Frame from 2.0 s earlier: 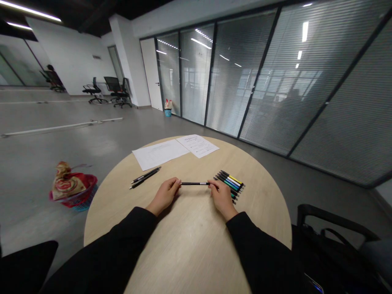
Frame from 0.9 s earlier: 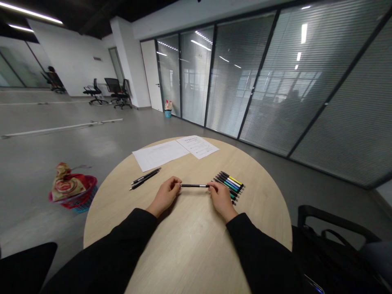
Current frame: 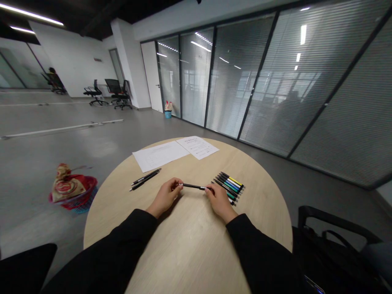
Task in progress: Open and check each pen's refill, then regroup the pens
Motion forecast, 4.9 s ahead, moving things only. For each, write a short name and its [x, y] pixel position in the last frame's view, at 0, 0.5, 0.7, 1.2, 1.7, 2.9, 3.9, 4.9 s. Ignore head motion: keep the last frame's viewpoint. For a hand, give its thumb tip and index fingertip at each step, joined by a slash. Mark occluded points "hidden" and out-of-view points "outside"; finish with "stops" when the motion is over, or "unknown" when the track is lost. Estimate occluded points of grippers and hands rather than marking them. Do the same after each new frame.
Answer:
left hand: [184, 187]/[183, 186] [185, 186]/[182, 189] [185, 186]/[181, 193] [181, 180]/[178, 195] [185, 185]/[182, 188] [184, 182]/[183, 185] [185, 183]/[181, 191] [184, 185]/[180, 185]

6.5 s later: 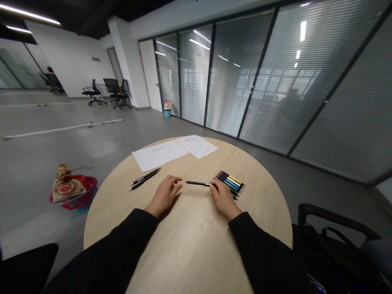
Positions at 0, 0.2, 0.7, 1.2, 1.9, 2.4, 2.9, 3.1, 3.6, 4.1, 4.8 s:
thin pen refill: hidden hidden [183, 178] [185, 178] [192, 186] [192, 187] [193, 193] stops
left hand: [181, 184]/[182, 182] [182, 185]/[183, 185] [174, 177]/[173, 181] [177, 180]/[176, 184] [184, 185]/[183, 188] [183, 184]/[182, 188] [174, 186]/[174, 187] [175, 188]/[173, 189] [172, 182]/[172, 186] [171, 184]/[173, 185] [185, 191]/[188, 188]
right hand: [212, 186]/[208, 187] [211, 187]/[207, 188] [216, 182]/[212, 182] [207, 191]/[207, 194] [207, 190]/[204, 189] [207, 191]/[205, 194] [205, 199]/[203, 200] [203, 199]/[203, 201] [208, 186]/[209, 194] [209, 186]/[209, 194] [207, 195]/[206, 195]

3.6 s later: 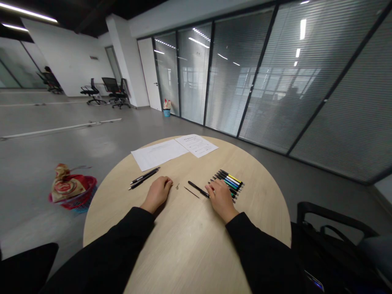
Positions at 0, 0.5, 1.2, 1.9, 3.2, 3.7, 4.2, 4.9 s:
black click pen: [198, 189] [198, 189] [198, 189] [201, 184] [204, 178] [203, 179] [195, 187] [202, 176]
thin pen refill: [192, 192] [192, 192] [193, 193] [193, 193] [181, 174] [180, 176] hidden hidden
left hand: [171, 181]/[171, 186] [170, 183]/[173, 185] [184, 190]/[187, 187] [183, 190]/[184, 194] [173, 181]/[176, 180] [170, 179]/[174, 179] [182, 184]/[183, 182] [175, 186]/[181, 187]
right hand: [207, 185]/[209, 193] [208, 185]/[208, 193] [206, 194]/[205, 194] [210, 190]/[208, 191] [214, 186]/[211, 185] [214, 187]/[210, 186] [208, 191]/[204, 190] [210, 188]/[207, 185]

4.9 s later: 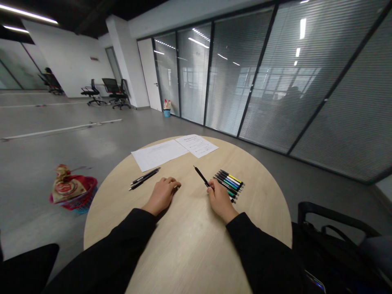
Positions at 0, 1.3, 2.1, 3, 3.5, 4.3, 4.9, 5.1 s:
black click pen: [202, 176] [197, 185] [196, 187] [200, 180] [198, 182] [195, 186] stops
left hand: [176, 187]/[181, 187] [175, 182]/[178, 182] [178, 184]/[181, 184] [178, 188]/[181, 190] [181, 184]/[181, 183] [176, 177]/[172, 190] [180, 179]/[173, 193] [181, 180]/[173, 194]
right hand: [211, 188]/[207, 186] [208, 192]/[204, 191] [207, 192]/[203, 192] [209, 191]/[206, 188] [209, 191]/[205, 189] [208, 191]/[203, 190] stops

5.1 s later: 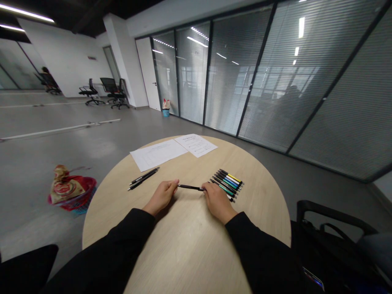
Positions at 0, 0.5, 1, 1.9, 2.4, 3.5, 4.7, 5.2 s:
left hand: [180, 180]/[172, 194] [180, 181]/[172, 192] [183, 186]/[180, 188] [184, 185]/[181, 182] [183, 185]/[179, 188] [182, 181]/[175, 191] [192, 190]/[192, 194] [191, 190]/[191, 194]
right hand: [205, 191]/[201, 191] [205, 192]/[200, 191] [206, 192]/[201, 191] [206, 191]/[201, 190] [206, 191]/[202, 191] [205, 192]/[200, 192] [189, 208]/[184, 209] [190, 210]/[184, 208]

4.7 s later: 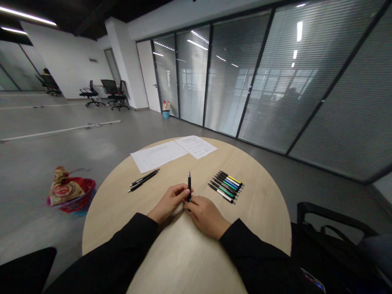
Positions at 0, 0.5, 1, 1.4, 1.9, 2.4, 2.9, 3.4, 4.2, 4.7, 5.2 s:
black click pen: [189, 187] [189, 187] [188, 187] [187, 187] [192, 191] [209, 193] [215, 194] [214, 193] [219, 198] stops
black pen with silver trim: [142, 182] [142, 182] [142, 182] [142, 182] [142, 182] [142, 182] [142, 182] [142, 182] hidden hidden [180, 183]
left hand: [192, 192]/[192, 196] [192, 192]/[192, 195] [192, 191]/[191, 196] [191, 190]/[189, 195] [192, 193]/[190, 193] [182, 188]/[181, 186] [182, 188]/[180, 188] [176, 186]/[176, 186] [153, 177]/[155, 174] [155, 178]/[156, 176] [182, 180]/[179, 181]
right hand: [190, 210]/[185, 211] [190, 211]/[185, 210] [190, 211]/[186, 212] [192, 212]/[188, 209] [199, 202]/[197, 198] [222, 198]/[218, 200] [226, 199]/[222, 199] [225, 199]/[220, 197] [200, 211]/[195, 212] [191, 201]/[187, 201] [189, 197]/[188, 188]

